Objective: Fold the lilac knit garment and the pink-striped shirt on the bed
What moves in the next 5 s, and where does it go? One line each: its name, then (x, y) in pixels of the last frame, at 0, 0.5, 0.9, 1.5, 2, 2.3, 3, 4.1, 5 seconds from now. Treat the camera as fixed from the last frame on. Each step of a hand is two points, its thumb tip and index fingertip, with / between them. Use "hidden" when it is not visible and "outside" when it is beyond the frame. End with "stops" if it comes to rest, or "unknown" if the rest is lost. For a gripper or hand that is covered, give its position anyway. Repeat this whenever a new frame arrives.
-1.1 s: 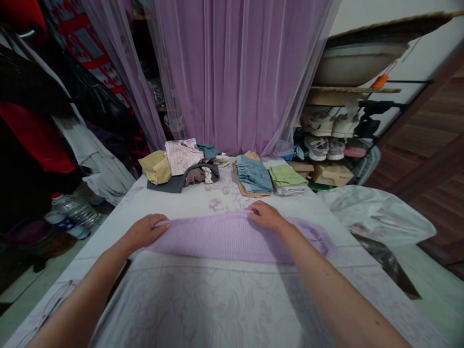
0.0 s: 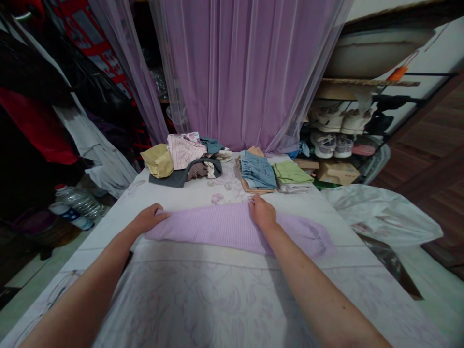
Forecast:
lilac ribbed knit garment: (232, 226) (230, 225) (230, 225) (240, 230) (241, 228) (243, 227) (227, 223) (234, 225) (229, 223)
left hand: (169, 212)/(163, 214) (192, 222)/(193, 211) (195, 225)/(193, 210) (249, 205)/(253, 201) (254, 202)/(253, 205) (253, 201)/(253, 200) (256, 206)/(256, 198) (271, 226)/(260, 208) (271, 226)/(262, 209)
right hand: (252, 202)/(253, 200) (237, 222)/(236, 211) (259, 230)/(258, 216) (319, 227)/(316, 226) (307, 230)/(310, 224) (305, 228)/(309, 219) (325, 224)/(318, 221) (325, 225)/(317, 225) (316, 233)/(308, 223)

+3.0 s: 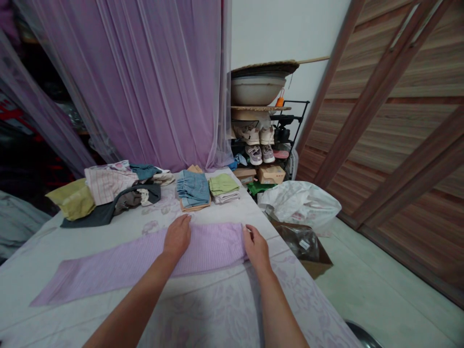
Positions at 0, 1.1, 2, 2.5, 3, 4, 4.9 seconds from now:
lilac ribbed knit garment: (156, 255) (160, 256) (159, 255) (160, 255) (163, 252) (162, 254) (172, 251)
left hand: (188, 227)/(191, 218) (205, 244)/(197, 227) (204, 244)/(198, 228) (206, 246)/(201, 230) (235, 247)/(238, 231) (244, 266)/(238, 238) (162, 263)/(164, 247)
right hand: (245, 229)/(244, 226) (239, 231)/(238, 232) (237, 240)/(234, 232) (243, 237)/(243, 228) (242, 238)/(240, 229) (239, 238)/(241, 228) (247, 236)/(247, 228)

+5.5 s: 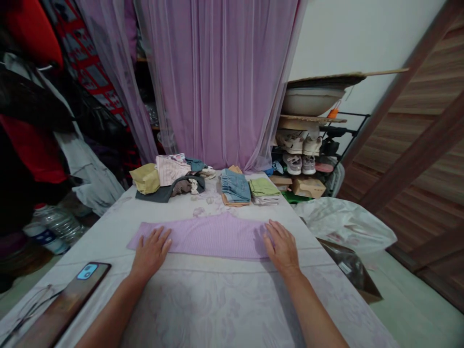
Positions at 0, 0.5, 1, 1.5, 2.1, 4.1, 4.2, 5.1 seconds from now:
lilac ribbed knit garment: (214, 237) (214, 237) (214, 237) (213, 236) (220, 236) (226, 232) (226, 234) (220, 237)
left hand: (165, 242)/(168, 230) (145, 236)/(139, 228) (142, 235)/(138, 227) (142, 235)/(142, 236) (178, 217)/(180, 216) (186, 231)/(176, 225) (170, 227)/(169, 223) (144, 234)/(143, 234)
right hand: (267, 235)/(265, 225) (248, 239)/(249, 227) (231, 242)/(234, 229) (227, 249)/(229, 235) (233, 252)/(230, 242) (161, 212)/(157, 211) (156, 213)/(152, 208) (175, 253)/(179, 236)

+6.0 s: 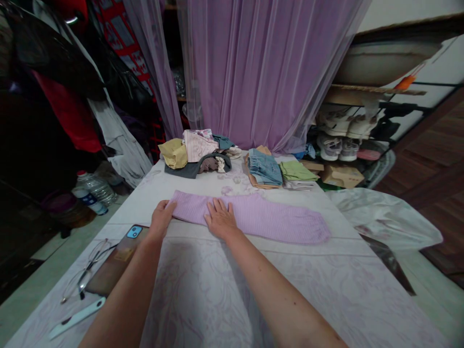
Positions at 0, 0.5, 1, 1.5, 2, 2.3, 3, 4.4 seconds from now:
lilac ribbed knit garment: (248, 216) (255, 215) (274, 216) (278, 218) (281, 220) (275, 216) (270, 214) (268, 214)
left hand: (177, 201)/(174, 204) (199, 189)/(193, 191) (249, 207)/(247, 205) (235, 215)/(231, 203) (231, 208)/(231, 201) (220, 200)/(222, 195) (228, 203)/(223, 200) (224, 206)/(222, 199)
right hand: (206, 214)/(208, 203) (207, 213)/(208, 203) (245, 196)/(241, 201) (254, 211)/(258, 197) (259, 216)/(255, 202) (259, 216)/(254, 204) (258, 217)/(251, 211) (254, 224)/(252, 211)

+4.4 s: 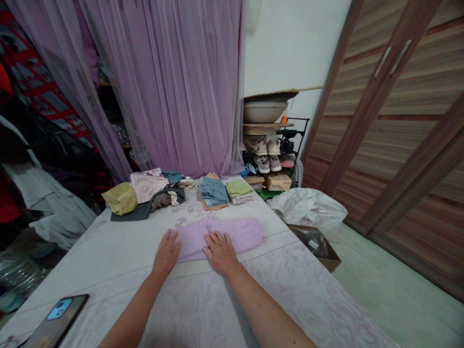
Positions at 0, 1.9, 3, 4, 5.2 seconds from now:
lilac ribbed knit garment: (218, 235) (179, 251) (201, 240) (204, 244) (209, 238)
right hand: (205, 249)/(203, 236) (207, 255)/(204, 247) (219, 232)/(220, 227) (208, 246)/(207, 233) (225, 233)/(225, 225)

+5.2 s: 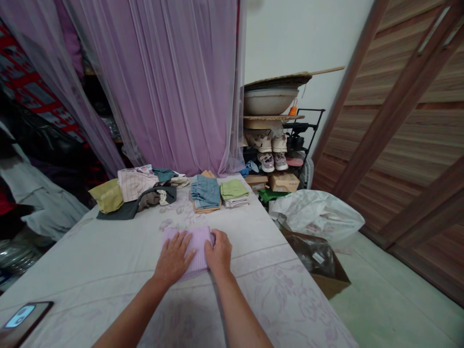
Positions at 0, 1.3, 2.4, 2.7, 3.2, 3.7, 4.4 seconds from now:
lilac ribbed knit garment: (191, 247) (187, 253) (195, 224) (198, 223) (199, 239) (218, 164) hidden
left hand: (193, 250)/(192, 235) (169, 248)/(161, 256) (187, 220)/(190, 213) (188, 218)/(193, 211) (164, 235)/(166, 230) (161, 241)/(162, 235) (161, 241)/(162, 236)
right hand: (210, 242)/(211, 232) (221, 231)/(218, 230) (218, 231)/(225, 216) (217, 233)/(217, 219) (213, 231)/(215, 225) (230, 168)/(234, 167) unknown

